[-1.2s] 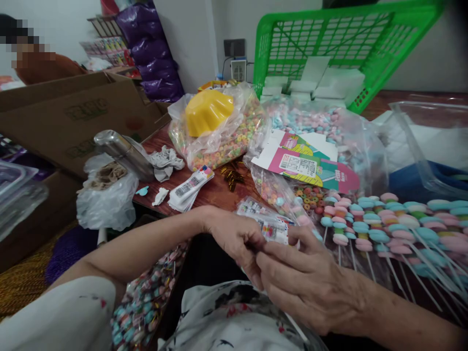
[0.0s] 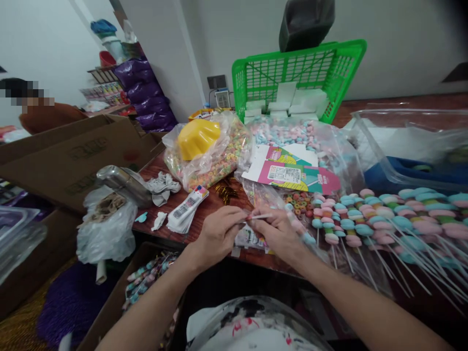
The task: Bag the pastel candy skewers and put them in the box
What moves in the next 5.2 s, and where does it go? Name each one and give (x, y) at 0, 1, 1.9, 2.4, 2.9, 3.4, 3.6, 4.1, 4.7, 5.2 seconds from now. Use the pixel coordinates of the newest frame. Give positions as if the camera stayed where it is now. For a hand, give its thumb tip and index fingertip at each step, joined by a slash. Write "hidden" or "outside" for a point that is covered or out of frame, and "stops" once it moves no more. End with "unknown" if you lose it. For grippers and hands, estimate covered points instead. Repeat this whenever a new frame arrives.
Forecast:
pastel candy skewer with pink ends: hidden (329, 216) (362, 246) (352, 245) (371, 253) (309, 242) (304, 248) (286, 240) (284, 248) (267, 234)
clear printed candy bag: hidden hidden (270, 236) (270, 236) (271, 236) (265, 237) (268, 238) (267, 238) (282, 249) (267, 234)
left hand: (242, 228)/(251, 221) (259, 243)/(267, 242) (264, 232)/(264, 236) (258, 232)/(259, 237) (257, 231)/(257, 234) (259, 232)/(258, 234) (260, 234)/(261, 237) (265, 245)/(272, 227) (305, 275)/(300, 260) (270, 219)/(272, 224)
right hand: (248, 222)/(250, 231) (338, 250)/(341, 254) (433, 263)/(415, 266) (394, 252)/(376, 254) (432, 276)/(420, 272) (352, 262)/(341, 256) (349, 266)/(334, 259) (327, 255)/(312, 249) (305, 249)/(293, 252) (289, 213)/(289, 197)

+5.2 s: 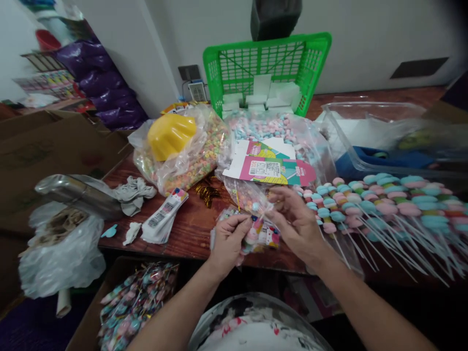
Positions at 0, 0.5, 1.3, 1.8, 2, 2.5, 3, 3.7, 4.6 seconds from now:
pastel candy skewer with pink ends: (251, 236) (239, 241) (214, 290) (207, 283) (205, 281) (190, 250) (190, 253) (197, 255) (228, 250)
clear printed candy bag: (251, 236) (239, 241) (214, 290) (208, 283) (205, 281) (190, 250) (190, 253) (197, 255) (228, 250)
left hand: (253, 220)/(255, 224) (239, 225)/(246, 235) (239, 268)/(237, 282) (229, 251)/(227, 263) (227, 261)/(226, 272) (197, 229)/(201, 236) (196, 228)/(199, 236) (204, 231)/(205, 238) (235, 230)/(233, 239)
right hand: (270, 212)/(270, 195) (247, 221)/(240, 224) (251, 264)/(236, 260) (239, 241)/(229, 240) (237, 251)/(236, 260) (235, 199)/(238, 204) (235, 195)/(235, 198) (240, 200)/(236, 201) (242, 231)/(230, 215)

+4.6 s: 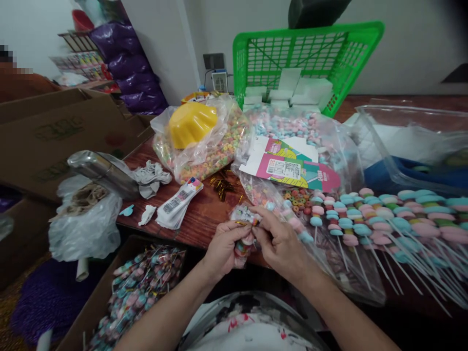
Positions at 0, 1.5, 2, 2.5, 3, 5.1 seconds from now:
pastel candy skewer with pink ends: (244, 247) (259, 300) (275, 288) (293, 275) hidden hidden
clear printed candy bag: (244, 247) (259, 300) (275, 288) (293, 275) hidden hidden
clear printed candy bag: hidden hidden hidden hidden (262, 232) (272, 234)
left hand: (252, 228)/(249, 237) (296, 330)/(293, 326) (291, 257)/(284, 247) (289, 253)/(293, 227) (141, 299)/(146, 297) (265, 230)/(267, 233)
right hand: (260, 230)/(249, 211) (304, 324)/(293, 322) (300, 251)/(297, 253) (295, 256)/(300, 267) (303, 236)/(298, 237) unknown

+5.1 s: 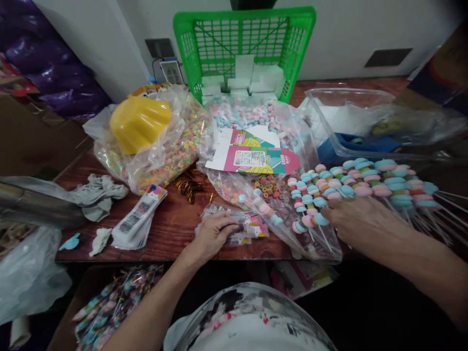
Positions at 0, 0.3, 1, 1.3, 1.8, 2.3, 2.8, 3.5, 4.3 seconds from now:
pastel candy skewer with blue end: hidden hidden (274, 227) (293, 214) (273, 229) (259, 223) (252, 228) (266, 248) (254, 245)
clear printed candy bag: (245, 227) (244, 226) (242, 228) (243, 227) (240, 226) (240, 224) (240, 226) (262, 247) (254, 245)
left hand: (237, 226)/(240, 228) (236, 225)/(237, 227) (238, 225)/(238, 227) (238, 224)/(236, 227) (238, 224)/(236, 227) (236, 226)/(239, 222) (249, 235)/(248, 230) (284, 277)/(278, 255) (267, 230)/(261, 232)

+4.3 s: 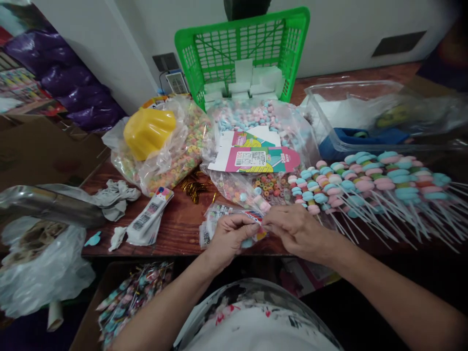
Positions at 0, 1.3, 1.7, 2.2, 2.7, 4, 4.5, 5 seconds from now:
pastel candy skewer with blue end: (249, 239) (227, 268) (210, 272) (192, 276) (172, 262) (211, 250) (221, 245) (211, 285)
clear printed candy bag: (249, 239) (227, 268) (210, 272) (192, 276) (172, 262) (211, 250) (221, 245) (211, 285)
gold twist tie: hidden hidden hidden hidden hidden (216, 223) (232, 229) (236, 255)
left hand: (261, 225)/(257, 228) (239, 233)/(244, 248) (238, 254)/(235, 265) (211, 249)/(214, 260) (179, 233)/(184, 242) (220, 228)/(225, 235) (230, 228)/(230, 240) (238, 268)/(237, 270)
right hand: (273, 221)/(265, 229) (255, 236)/(232, 234) (246, 240)/(246, 251) (218, 242)/(222, 249) (212, 198)/(214, 202) (230, 233)/(215, 223) (238, 233)/(242, 232) (251, 263)/(236, 270)

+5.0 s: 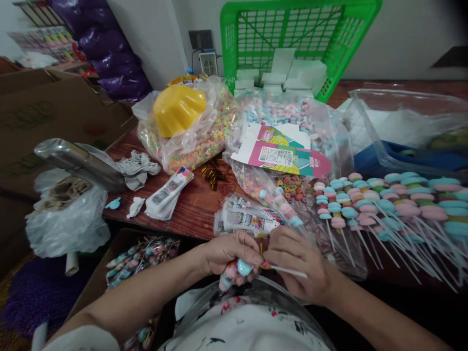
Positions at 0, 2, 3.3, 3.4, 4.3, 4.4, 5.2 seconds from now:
pastel candy skewer with white end: hidden hidden (339, 207) (330, 211) (297, 228) (296, 230) (293, 229)
left hand: (264, 262)/(259, 264) (177, 262)/(182, 263) (253, 221)/(256, 224) (252, 224)/(259, 224) (254, 218)/(255, 222) stops
right hand: (278, 261)/(262, 264) (404, 218)/(397, 216) (394, 241)/(391, 234) (383, 243)/(379, 237) (346, 244)/(340, 250) (344, 243)/(340, 250) (346, 250)/(335, 248)

